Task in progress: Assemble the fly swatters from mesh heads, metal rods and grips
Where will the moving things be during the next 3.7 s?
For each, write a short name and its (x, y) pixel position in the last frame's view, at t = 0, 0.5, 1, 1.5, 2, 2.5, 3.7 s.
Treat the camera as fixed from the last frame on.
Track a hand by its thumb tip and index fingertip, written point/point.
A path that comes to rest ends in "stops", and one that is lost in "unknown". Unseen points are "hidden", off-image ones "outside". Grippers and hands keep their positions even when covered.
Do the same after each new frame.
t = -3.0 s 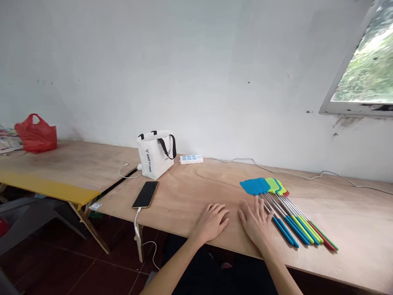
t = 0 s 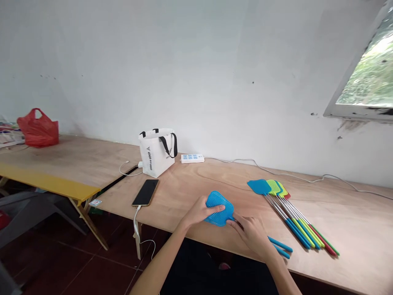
blue mesh swatter heads: (219, 208) (222, 220) (224, 231) (237, 237) (199, 226) (203, 208) (189, 195)
pair of metal rods with blue grips: (270, 242) (259, 224) (257, 219) (261, 218) (262, 219) (262, 220) (274, 226)
left hand: (226, 207)/(218, 212) (219, 207)/(232, 222) (222, 231)/(244, 214) (249, 246)/(253, 227) (200, 229)/(223, 197) (204, 198)/(217, 179) (197, 202)/(186, 183)
right hand: (229, 219)/(230, 223) (242, 219)/(240, 224) (238, 220)/(234, 224) (243, 224)/(235, 218) (294, 206)/(294, 228) (238, 212)/(247, 227) (278, 206)/(277, 228)

